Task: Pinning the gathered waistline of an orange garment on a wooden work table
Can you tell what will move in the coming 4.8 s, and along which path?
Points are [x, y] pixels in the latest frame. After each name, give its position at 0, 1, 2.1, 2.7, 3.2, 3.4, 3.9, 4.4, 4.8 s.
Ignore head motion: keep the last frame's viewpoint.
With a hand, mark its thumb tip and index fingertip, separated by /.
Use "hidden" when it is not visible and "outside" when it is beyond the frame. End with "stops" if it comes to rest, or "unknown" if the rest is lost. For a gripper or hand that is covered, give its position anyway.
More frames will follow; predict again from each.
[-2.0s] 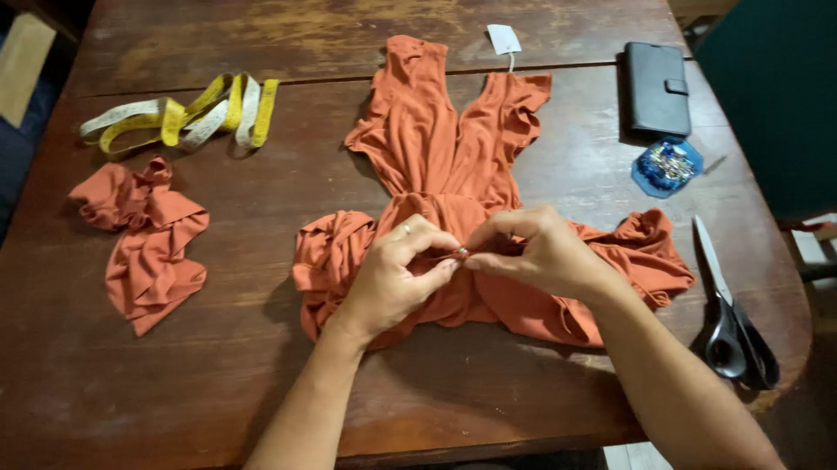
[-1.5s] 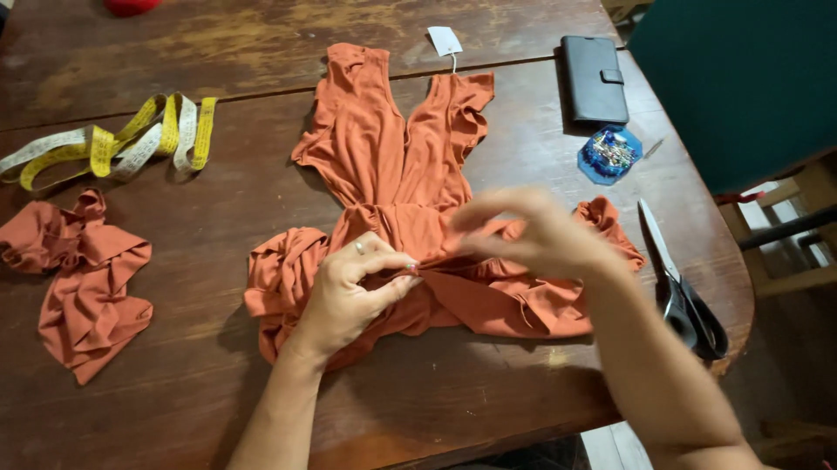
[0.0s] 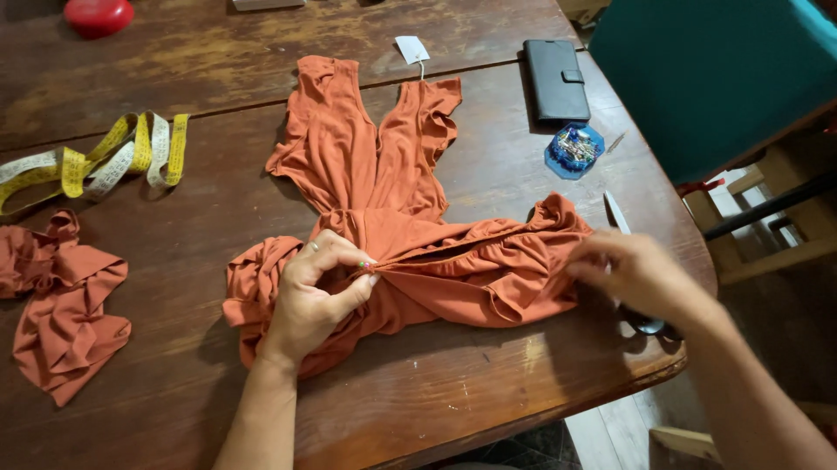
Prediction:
left hand: [374, 277]/[371, 268] [365, 271]/[361, 269] [332, 254]/[328, 252] [324, 248]/[318, 243] [324, 248]/[319, 243] [325, 249]/[321, 245] [335, 253]/[330, 250] stops
right hand: [571, 275]/[565, 269] [650, 306]/[633, 298] [759, 275]/[738, 258] [814, 295]/[804, 279] [830, 287]/[819, 295] [769, 291]/[773, 273] [641, 283]/[636, 252] [542, 287]/[537, 282] [577, 285]/[589, 276]

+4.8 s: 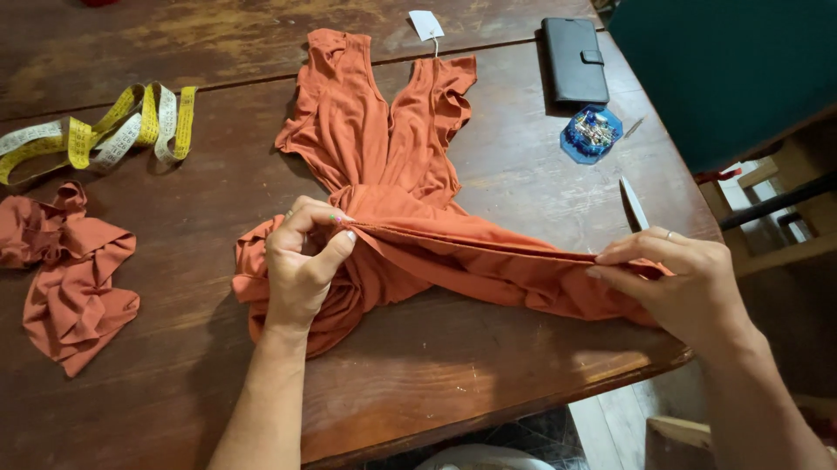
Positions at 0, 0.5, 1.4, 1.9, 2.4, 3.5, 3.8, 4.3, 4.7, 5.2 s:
left hand: [352, 231]/[347, 228] [359, 234]/[357, 229] [366, 239]/[363, 226] [365, 236]/[362, 226] [365, 236]/[362, 226] [493, 259]/[489, 253] [481, 245]/[480, 249] [480, 239]/[475, 245] [478, 238]/[473, 242] [477, 227]/[470, 237]
right hand: [594, 273]/[607, 264] [580, 281]/[596, 272] [479, 270]/[486, 262] [485, 270]/[483, 254] [493, 253]/[495, 242] [499, 254]/[509, 248] [604, 265]/[603, 255] [631, 262]/[626, 262] [614, 290]/[610, 278] [633, 277]/[638, 261]

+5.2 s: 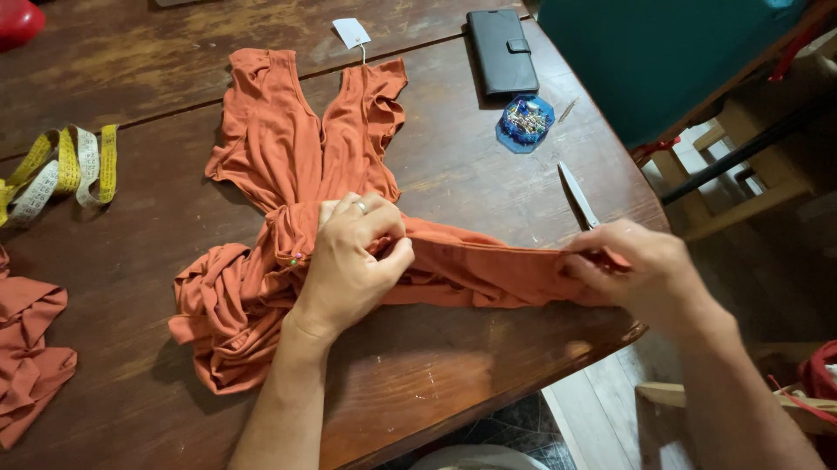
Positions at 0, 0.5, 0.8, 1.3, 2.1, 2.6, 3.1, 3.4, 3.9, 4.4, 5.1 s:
orange dress: [311, 222] [360, 234] [318, 225] [322, 228] [324, 229] [324, 228] [319, 231] [317, 233] [375, 241] [323, 233] [327, 233]
left hand: [401, 239]/[394, 251] [366, 194]/[360, 204] [427, 243]/[433, 185] [478, 258]/[493, 244] [438, 285]/[446, 284] [440, 262]/[443, 265] [453, 245]/[457, 250] [454, 232]/[454, 240] [382, 158]/[387, 161] [373, 221]/[380, 208] [455, 258]/[455, 256]
right hand: [568, 265]/[570, 249] [564, 234]/[574, 218] [513, 245]/[513, 229] [502, 260]/[503, 245] [534, 295]/[530, 289] [554, 301]/[550, 280] [629, 279]/[629, 255] [629, 247]/[631, 227] [531, 210]/[543, 190] [479, 245]/[497, 222] [480, 249]/[499, 236]

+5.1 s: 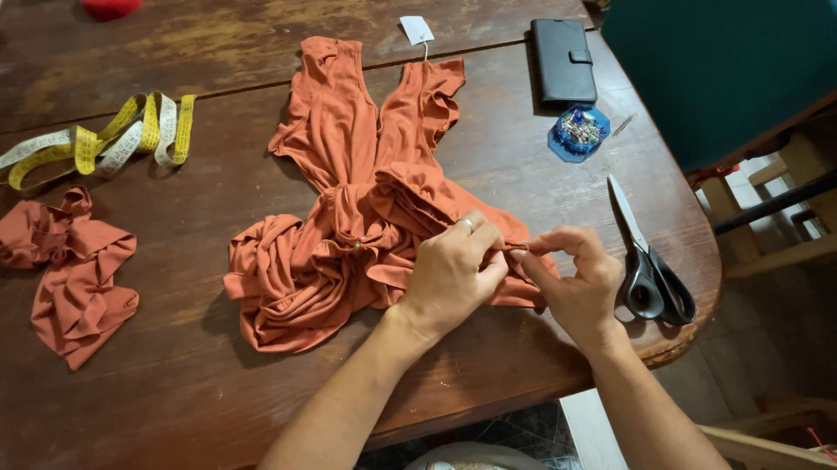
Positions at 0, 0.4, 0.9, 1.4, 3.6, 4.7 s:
orange dress: [377, 215] [374, 216] [376, 217] [373, 216] [267, 244] [341, 237]
left hand: [496, 254]/[497, 253] [509, 259]/[512, 249] [519, 254]/[517, 244] [500, 238]/[498, 229] [331, 27]/[299, 34] [431, 281]/[436, 264]
right hand: [522, 250]/[543, 238] [518, 249]/[538, 239] [519, 255]/[537, 245] [543, 240]/[552, 232] [453, 239]/[485, 232] [444, 340]/[440, 335]

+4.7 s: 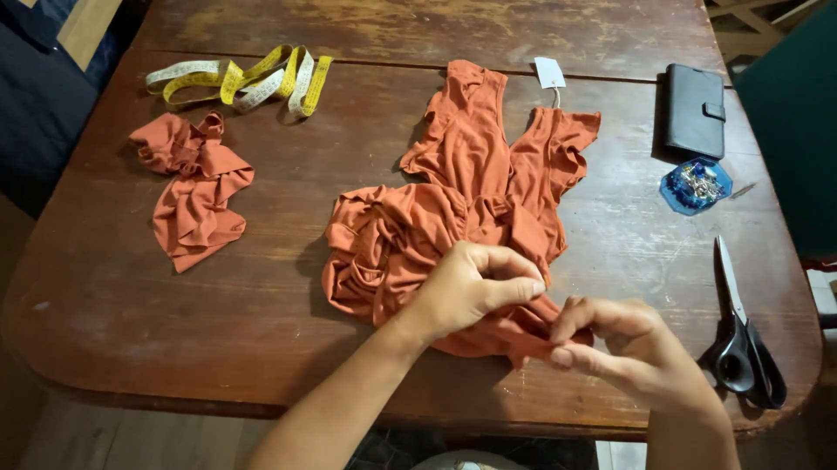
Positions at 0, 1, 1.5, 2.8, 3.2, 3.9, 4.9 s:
left hand: [537, 288]/[544, 273] [536, 292]/[541, 279] [528, 277]/[537, 277] [554, 353]/[494, 336] [501, 332]/[511, 298] [523, 329]/[530, 315] [525, 326]/[531, 311]
right hand: [548, 346]/[545, 340] [544, 299]/[552, 280] [540, 294]/[540, 270] [572, 328]/[575, 327] [533, 318]/[537, 319] stops

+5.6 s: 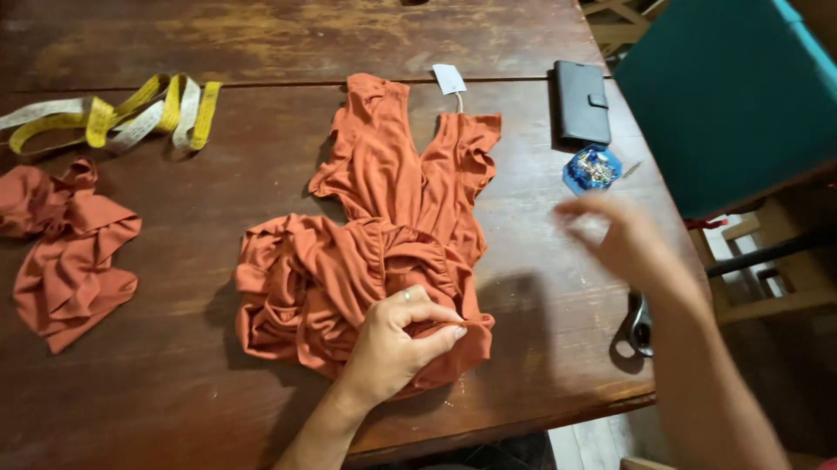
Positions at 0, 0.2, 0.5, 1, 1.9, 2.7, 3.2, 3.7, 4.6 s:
blue pin holder: [591, 171] [593, 171] [584, 189] [573, 235] stops
right hand: [562, 238]/[555, 221] [607, 190]/[605, 177] [592, 209]/[590, 200] [599, 238]/[600, 242] [595, 232]/[602, 239] [592, 257]/[597, 254] [574, 226]/[572, 218] [585, 223]/[583, 219] [472, 327]/[480, 321]

